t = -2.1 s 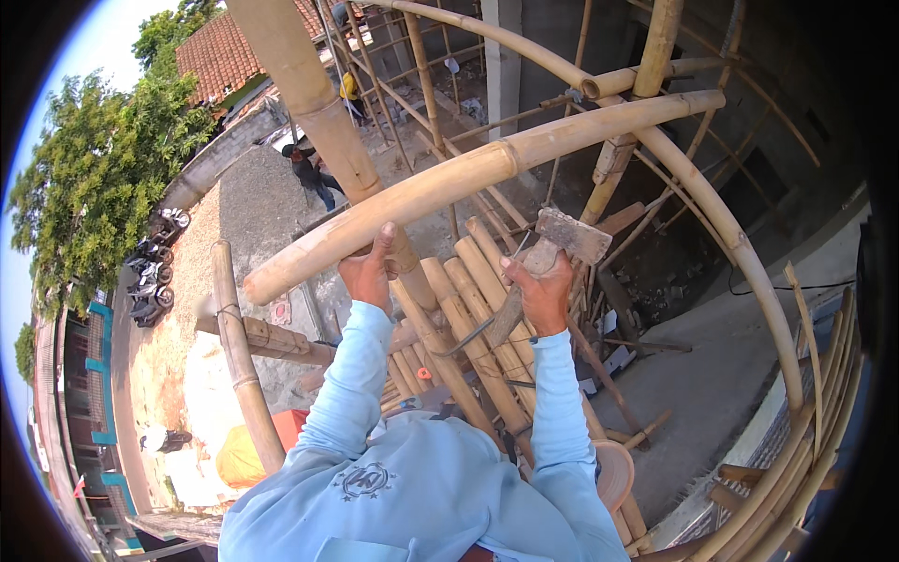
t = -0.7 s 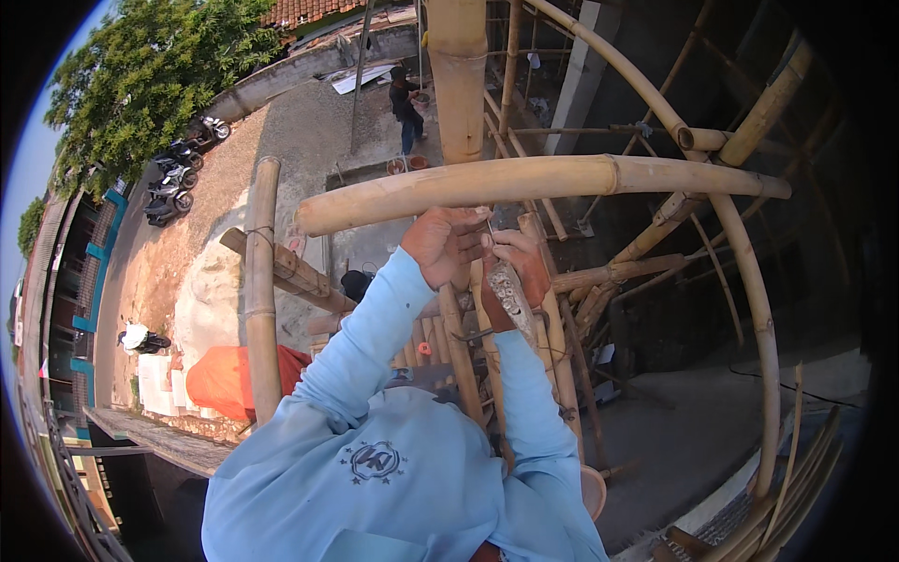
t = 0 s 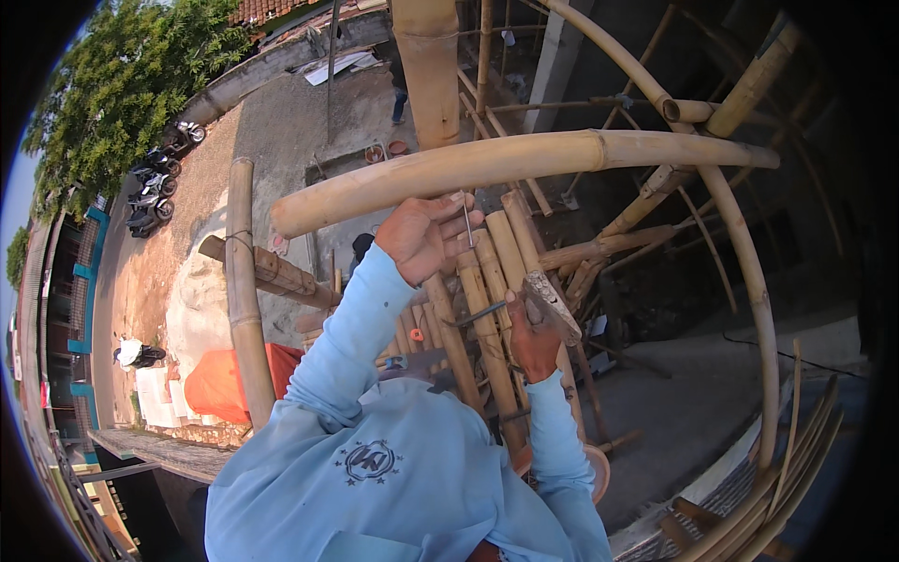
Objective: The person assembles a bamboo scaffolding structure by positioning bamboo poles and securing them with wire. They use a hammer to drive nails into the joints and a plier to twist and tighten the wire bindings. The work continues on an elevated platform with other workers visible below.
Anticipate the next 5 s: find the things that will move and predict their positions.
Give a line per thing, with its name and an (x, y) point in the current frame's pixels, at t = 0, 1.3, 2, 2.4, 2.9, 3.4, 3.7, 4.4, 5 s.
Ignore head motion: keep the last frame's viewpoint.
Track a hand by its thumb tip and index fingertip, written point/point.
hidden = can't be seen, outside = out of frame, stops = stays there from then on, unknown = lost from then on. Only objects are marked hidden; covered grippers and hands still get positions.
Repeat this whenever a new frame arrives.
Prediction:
thick bamboo pole: (513, 159) (513, 159) (513, 159) (513, 159) (513, 159) (513, 159) (513, 159) (488, 149) (500, 138)
wooden-handled hatchet hammer: (545, 305) (528, 340) (535, 315) (518, 314) (498, 287) (504, 303) (497, 278) (575, 187) (597, 177)
long steel nail: (466, 221) (471, 217) (465, 213) (468, 214) (468, 215) (464, 210) (463, 209) (486, 203) hidden
left hand: (456, 196)/(461, 187) (455, 192)/(459, 182) (450, 194)/(453, 178) (452, 192)/(456, 180) (451, 191)/(455, 178) (446, 192)/(450, 176) (445, 188)/(450, 173) (466, 175)/(475, 172) (352, 195)/(350, 179)
right hand: (508, 297)/(523, 289) (502, 316)/(519, 298) (512, 296)/(528, 283) (495, 298)/(514, 282) (480, 283)/(502, 261) (485, 295)/(506, 273) (484, 284)/(505, 265) (563, 140)/(568, 150) (582, 129)/(584, 140)

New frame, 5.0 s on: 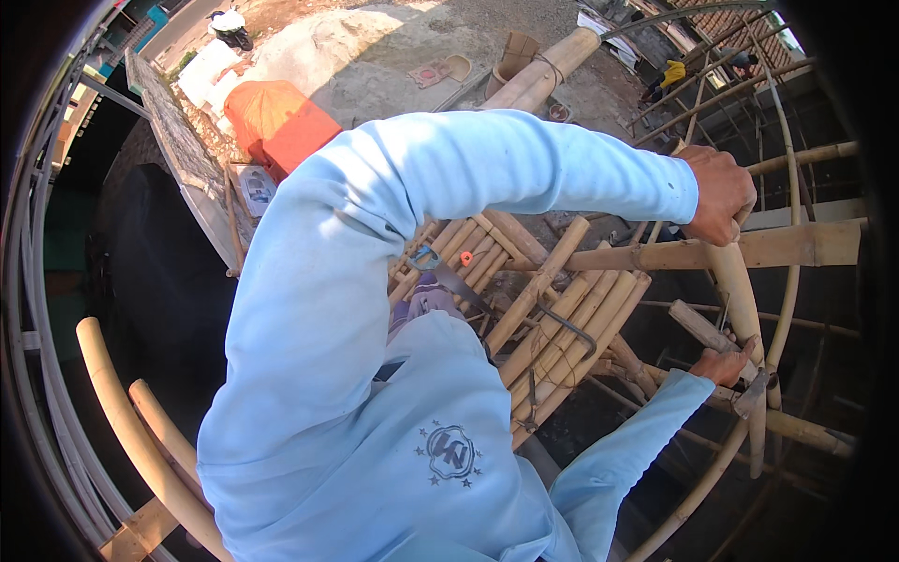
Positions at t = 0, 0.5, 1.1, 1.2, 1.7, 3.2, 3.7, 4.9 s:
thick bamboo pole: (733, 281) (733, 295) (727, 284) (725, 283) (730, 299) (727, 293) stops
wooden-handled hatchet hammer: (728, 357) (722, 357) (722, 350) (719, 351) (707, 366) (608, 369) (661, 316) (641, 361)
left hand: (723, 233)/(723, 218) (691, 226)/(731, 200) (695, 239)/(714, 224) (701, 237)/(716, 225) (691, 242)/(716, 227) (691, 237)/(713, 220) (685, 234)/(707, 217) (688, 235)/(709, 213)
right hand: (755, 332)/(744, 334) (750, 334)/(741, 337) (745, 324)/(740, 329) (746, 329)/(741, 333) (723, 355)/(718, 348) (637, 338)/(656, 340) (632, 334)/(653, 342) (656, 337)/(667, 346)

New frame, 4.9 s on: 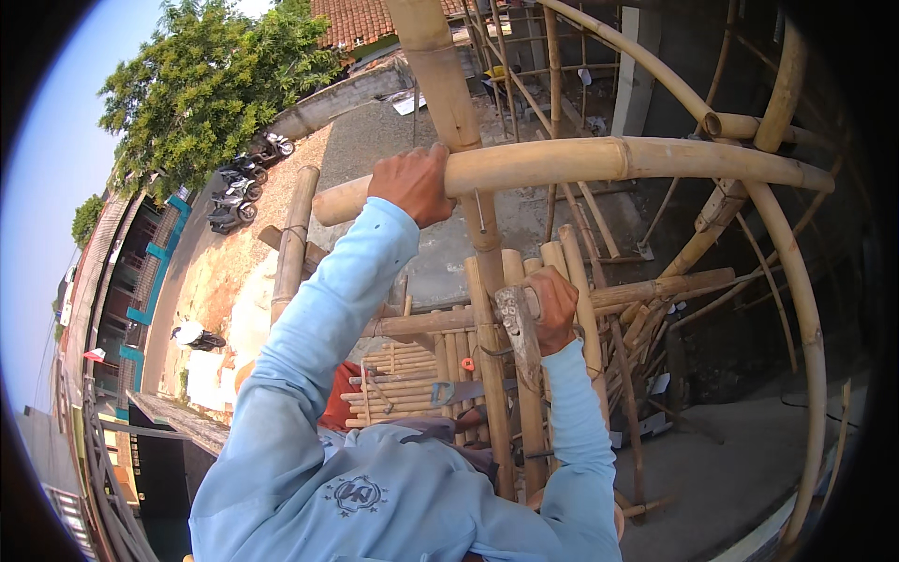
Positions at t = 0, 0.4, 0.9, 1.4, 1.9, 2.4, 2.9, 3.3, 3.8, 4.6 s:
thick bamboo pole: (551, 162) (546, 156) (554, 137) (554, 140) (541, 151) (549, 154) (547, 154) (538, 134) (561, 145) (593, 267)
wooden-handled hatchet hammer: (520, 320) (513, 302) (515, 293) (523, 277) (491, 347) (498, 388) (506, 269) (561, 360) (593, 552) (516, 535)
left hand: (440, 196)/(434, 161) (437, 194)/(432, 156) (436, 183)/(430, 145) (434, 189)/(426, 153) (434, 194)/(427, 160) (438, 194)/(427, 162) (438, 194)/(434, 159) (438, 189)/(426, 146) (448, 208)/(437, 164) (509, 356)/(498, 329)
right hand: (509, 288)/(524, 281) (512, 272)/(528, 268) (506, 298)/(524, 279) (509, 299)/(527, 283) (491, 317)/(501, 300) (493, 319)/(503, 310) (497, 285)/(511, 270) (548, 353)/(554, 362) (573, 539)/(587, 547) (530, 526)/(531, 534)

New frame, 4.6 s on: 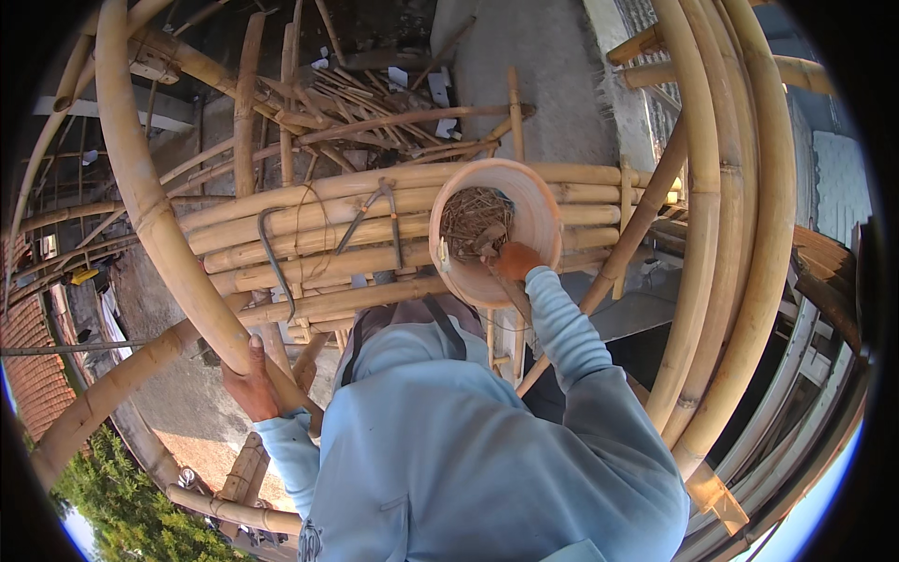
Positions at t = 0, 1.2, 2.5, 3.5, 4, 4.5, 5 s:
thick bamboo pole: (166, 246) (195, 230) (178, 246) (187, 251) (189, 243) (180, 230) (184, 251)
wooden-handled hatchet hammer: (503, 274) hidden hidden (498, 245) (529, 221) (269, 343) (294, 391)
long steel nail: hidden (368, 261) (235, 349) (259, 338) (266, 324) (262, 322) (259, 321)
left hand: (254, 336)/(238, 338) (285, 336)/(257, 325) (264, 336)/(227, 312) (260, 338)/(260, 321) (263, 331)/(262, 312) (261, 327)/(257, 309) (260, 332)/(254, 311)
right hand: (492, 260)/(506, 256) (373, 264)/(363, 249) (262, 339)/(221, 358) (499, 266)/(512, 255) (532, 256)/(538, 230) (320, 373)/(269, 331) (320, 408)/(247, 398)

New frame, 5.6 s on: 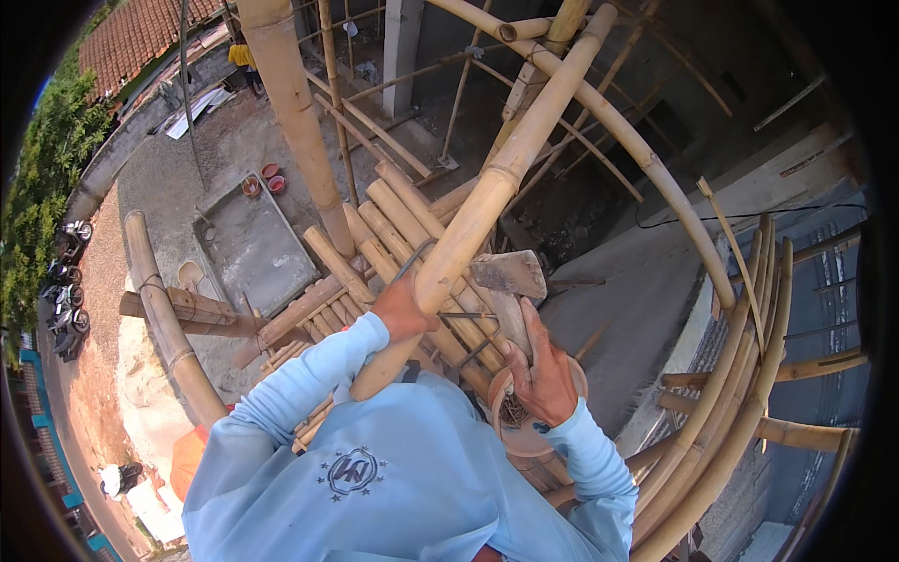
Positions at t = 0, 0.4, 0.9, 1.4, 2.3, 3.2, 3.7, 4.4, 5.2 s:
thick bamboo pole: (485, 208) (491, 207) (480, 207) (483, 209) (484, 200) (417, 96) (430, 74) (406, 86) (394, 89)
wooden-handled hatchet hammer: (511, 302) (511, 301) (610, 322) (491, 318) (482, 295) (479, 115) (447, 94) (464, 95) (471, 92)
left hand: (435, 324)/(419, 283) (432, 314)/(421, 283) (429, 324)/(417, 295) (428, 323)/(418, 290) (418, 317)/(403, 283) (301, 184)/(282, 141) (283, 192)/(268, 145) (284, 188)/(259, 178) (282, 168)/(250, 123)
right hand: (511, 350)/(533, 299) (516, 346)/(532, 297) (536, 360)/(578, 311) (494, 355)/(504, 310) (488, 341)/(496, 303) (453, 101)/(456, 105) (443, 75)/(450, 79) (451, 76)/(455, 76) (465, 71)/(461, 72)

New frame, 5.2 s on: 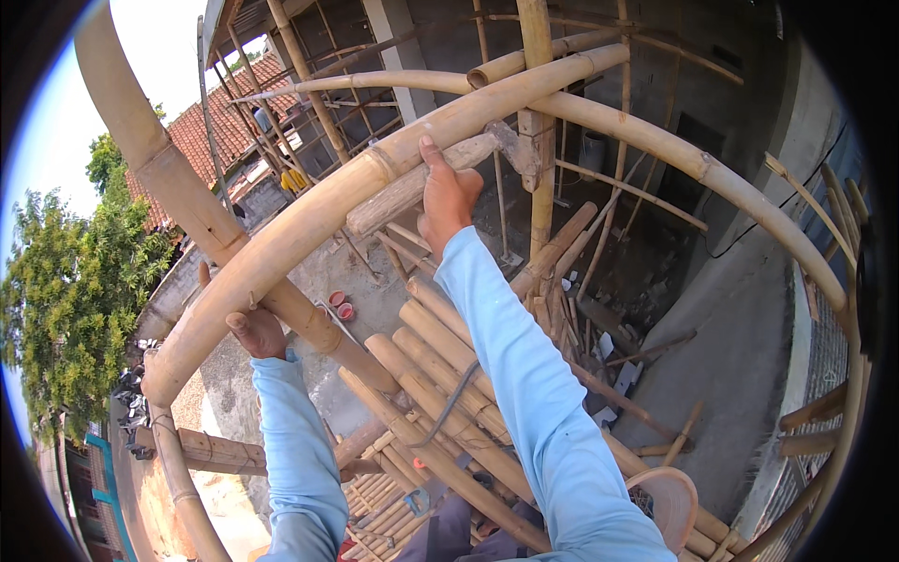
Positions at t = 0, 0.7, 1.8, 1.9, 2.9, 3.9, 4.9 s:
thick bamboo pole: (344, 192) (311, 226) (319, 230) (318, 232) (299, 243) (297, 240) (294, 235)
wooden-handled hatchet hammer: (449, 166) (456, 174) (460, 179) (457, 186) (433, 399) (403, 369) (425, 349)
left hand: (230, 318)/(210, 267) (233, 309)/(213, 262) (240, 308)/(221, 269) (242, 309)/(222, 272) (261, 289)/(234, 262) (249, 299)/(224, 271) (246, 297)/(221, 267)
right hand: (426, 139)/(431, 145) (439, 134)/(449, 128) (448, 138)/(454, 140) (450, 151)/(455, 155) (360, 390)/(361, 344) (337, 371)/(353, 345) (334, 341)/(355, 329)

